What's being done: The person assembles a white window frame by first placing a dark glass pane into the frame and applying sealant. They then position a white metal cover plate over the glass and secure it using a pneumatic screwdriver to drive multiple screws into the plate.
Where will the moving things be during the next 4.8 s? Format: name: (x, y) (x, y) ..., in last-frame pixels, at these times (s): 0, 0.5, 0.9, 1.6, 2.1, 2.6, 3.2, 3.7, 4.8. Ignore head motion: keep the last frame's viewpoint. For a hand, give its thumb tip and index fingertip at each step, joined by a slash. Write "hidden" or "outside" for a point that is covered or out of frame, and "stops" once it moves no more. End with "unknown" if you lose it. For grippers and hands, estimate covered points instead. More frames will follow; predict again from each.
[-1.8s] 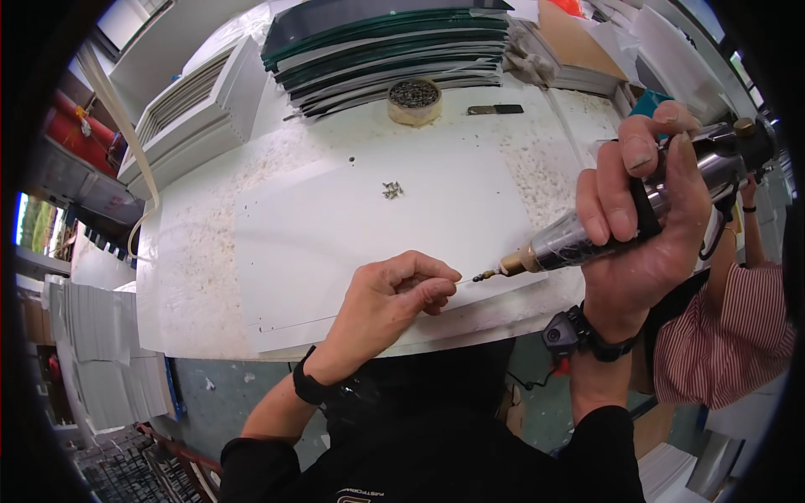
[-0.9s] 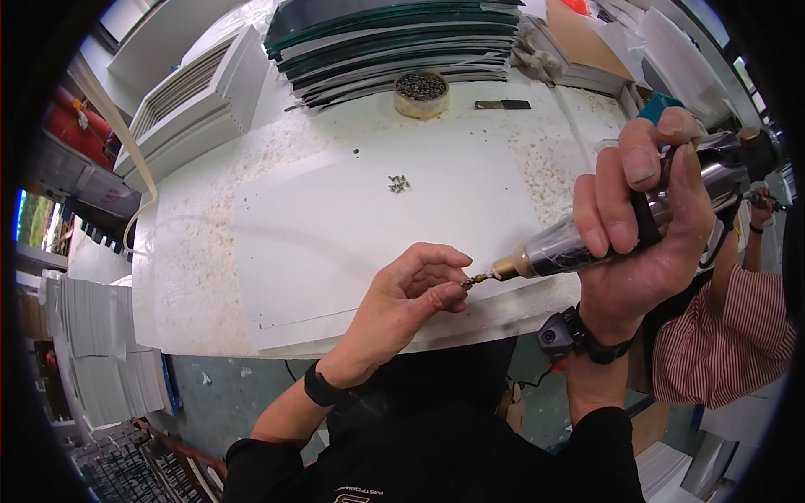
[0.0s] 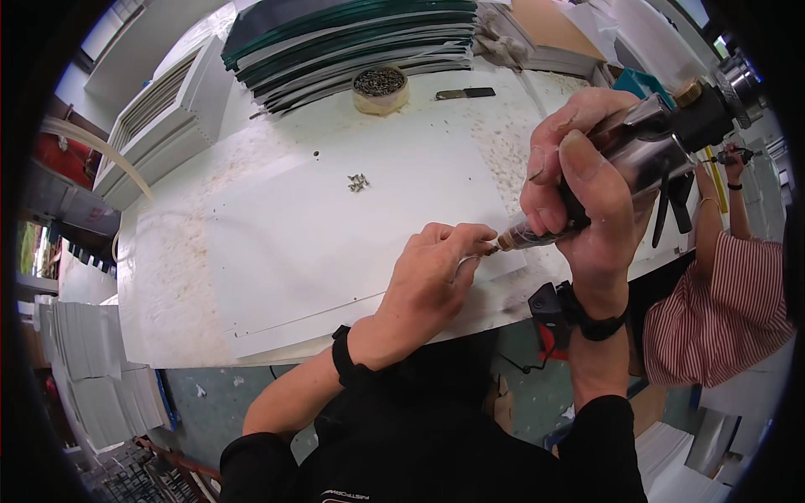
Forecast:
silver pneumatic screwdriver: (623, 163) (614, 172) (604, 179) (631, 181) (616, 159) (589, 148) (583, 146) (544, 37) (459, 26)
small metal screw: hidden hidden hidden hidden (413, 209) (428, 222) (429, 220) (434, 161) (433, 124)
left hand: (475, 263)/(489, 235) (466, 263)/(489, 234) (462, 264)/(488, 228) (366, 184)/(364, 171) (403, 209)/(400, 204) (412, 220)/(410, 207) (411, 221)/(408, 204) (421, 153)/(424, 158) (410, 159)/(419, 128)
right hand: (564, 138)/(561, 114) (541, 161)/(549, 143) (520, 186)/(531, 174) (647, 157)/(610, 104) (695, 115)/(660, 66) (672, 90)/(634, 48) (668, 90)/(628, 45) outside outside/(431, 9)

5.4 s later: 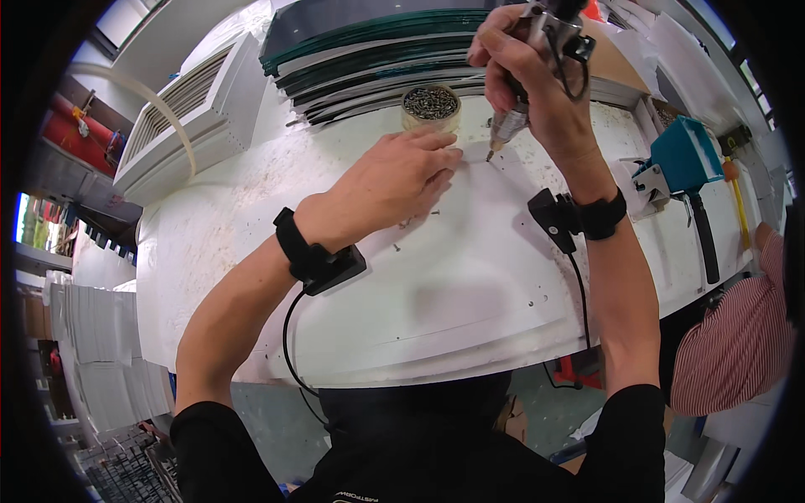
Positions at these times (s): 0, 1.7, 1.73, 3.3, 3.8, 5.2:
silver pneumatic screwdriver: (531, 69) (252, 379) (248, 380) (152, 390) (153, 380) (556, 265)
small metal screw: hidden (334, 330) (335, 330) (343, 313) (277, 357) hidden
left hand: (443, 175)/(454, 157) (276, 368)/(267, 352) (276, 369)/(267, 353) (283, 354)/(273, 346) (294, 372)/(265, 344) (395, 249)/(389, 246)
right hand: (489, 27)/(490, 52) (190, 358)/(164, 339) (182, 360)/(161, 340) (137, 378)/(137, 355) (147, 379)/(161, 361) (637, 181)/(579, 154)

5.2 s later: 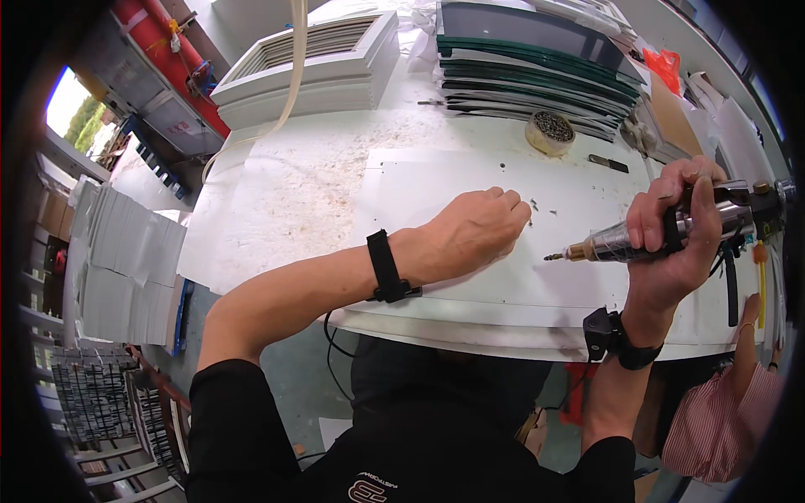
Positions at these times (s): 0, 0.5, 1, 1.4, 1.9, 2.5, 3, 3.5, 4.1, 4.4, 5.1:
silver pneumatic screwdriver: (667, 226) (588, 209) (530, 185) (405, 67) (386, 68) (386, 71) (379, 73) (633, 121) (684, 210) (673, 229) (636, 252)
small metal screw: hidden (464, 265) (457, 262) (425, 179) (420, 167) (391, 163) stops
left hand: (511, 228)/(508, 224) (439, 256)/(434, 247) (419, 256)/(417, 244) (388, 180)/(392, 164) (380, 168)/(392, 153) (385, 195)/(391, 164) (388, 203)/(388, 167) (477, 201)/(480, 191) (518, 209)/(514, 204) (506, 243)/(504, 234) (489, 285)/(480, 272)
right hand: (707, 184)/(683, 169) (688, 148)/(647, 116) (626, 95)/(569, 80) outside/(383, 19) (359, 20)/(367, 48) (355, 40)/(365, 58) (341, 65)/(355, 79) (647, 56)/(618, 62) (713, 169)/(692, 162) (718, 187)/(692, 178) (716, 203)/(684, 191)

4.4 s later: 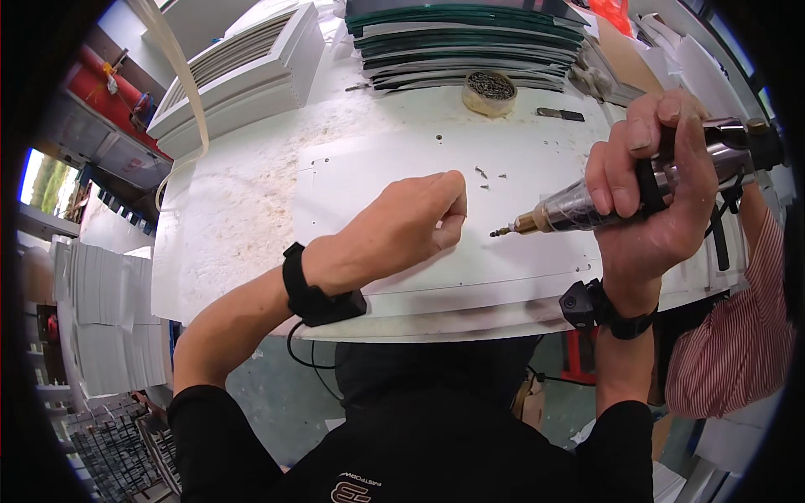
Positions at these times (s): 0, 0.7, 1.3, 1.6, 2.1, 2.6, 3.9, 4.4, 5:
silver pneumatic screwdriver: (642, 185) (593, 223) (559, 214) (543, 215) (540, 235) (668, 199) (590, 158) (502, 45) (480, 45)
small metal screw: hidden (461, 264) (480, 276) (477, 277) (457, 281) stops
small metal screw: hidden hidden hidden hidden hidden hidden (462, 231) (452, 160) (451, 149)
left hand: (454, 222)/(450, 213) (438, 273)/(427, 260) (450, 283)/(458, 271) (447, 278)/(459, 267) (442, 266)/(453, 252) (477, 187)/(474, 179) (448, 232)/(441, 212) (432, 158)/(436, 144) (423, 153)/(433, 136)
right hand: (694, 127)/(659, 118) (697, 148)/(649, 135) (518, 179)/(511, 178) (487, 211)/(502, 202) (448, 270)/(460, 227) (694, 158)/(657, 147) (675, 93)/(632, 80) outside/(474, 9) outside/(456, 19)

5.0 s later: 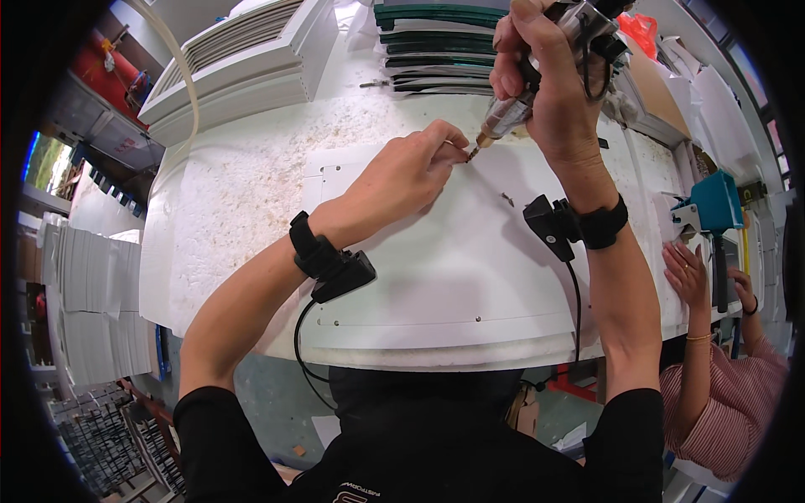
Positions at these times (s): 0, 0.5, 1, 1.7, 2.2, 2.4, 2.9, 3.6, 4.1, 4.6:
silver pneumatic screwdriver: (547, 73) (540, 73) (522, 67) (659, 146) (661, 225) (618, 262) (411, 308) (344, 293) (232, 303) (197, 293)
small metal screw: hidden hidden hidden hidden hidden hidden (371, 293) (375, 286) (370, 277) (315, 314)
left hand: (446, 170)/(457, 151) (440, 170)/(454, 146) (437, 188)/(453, 163) (496, 201)/(503, 188) (459, 202)/(463, 189) (359, 241)/(358, 240) (320, 319)/(317, 307) (323, 320)/(316, 307) (319, 311)/(314, 295) (315, 326)/(307, 314)
right hand: outside/(523, 35) (507, 1)/(510, 36) (487, 18)/(479, 47) (688, 97)/(647, 95) (740, 186)/(708, 168) (739, 208)/(708, 201) (602, 181)/(458, 215) (409, 141)/(314, 201) (185, 268)/(213, 261) (164, 288)/(201, 274)

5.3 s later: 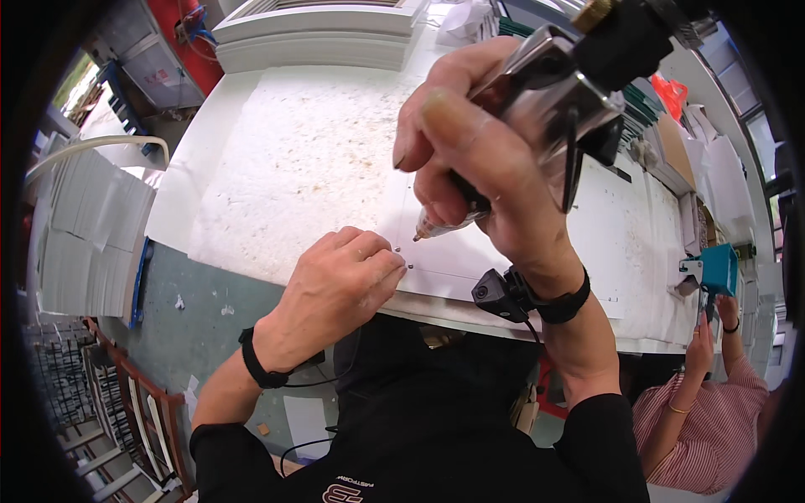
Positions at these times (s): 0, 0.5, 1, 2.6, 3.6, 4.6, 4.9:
silver pneumatic screwdriver: (528, 119) (694, 222) (691, 226) (551, 126) (482, 76) (517, 76) (699, 192)
small metal screw: hidden hidden hidden (418, 213) (416, 186) (416, 188) hidden
left hand: (394, 273)/(401, 260) (557, 201)/(565, 199) (553, 205)/(554, 200) (410, 216)/(405, 198) (397, 199)/(410, 174) (408, 238)/(422, 222) (554, 212)/(552, 204)
right hand: (429, 101)/(428, 112) (720, 187)/(702, 184) (725, 203)/(707, 195) (638, 54)/(579, 46) (446, 23)/(436, 50) (475, 25)/(461, 55) (742, 164)/(711, 151)

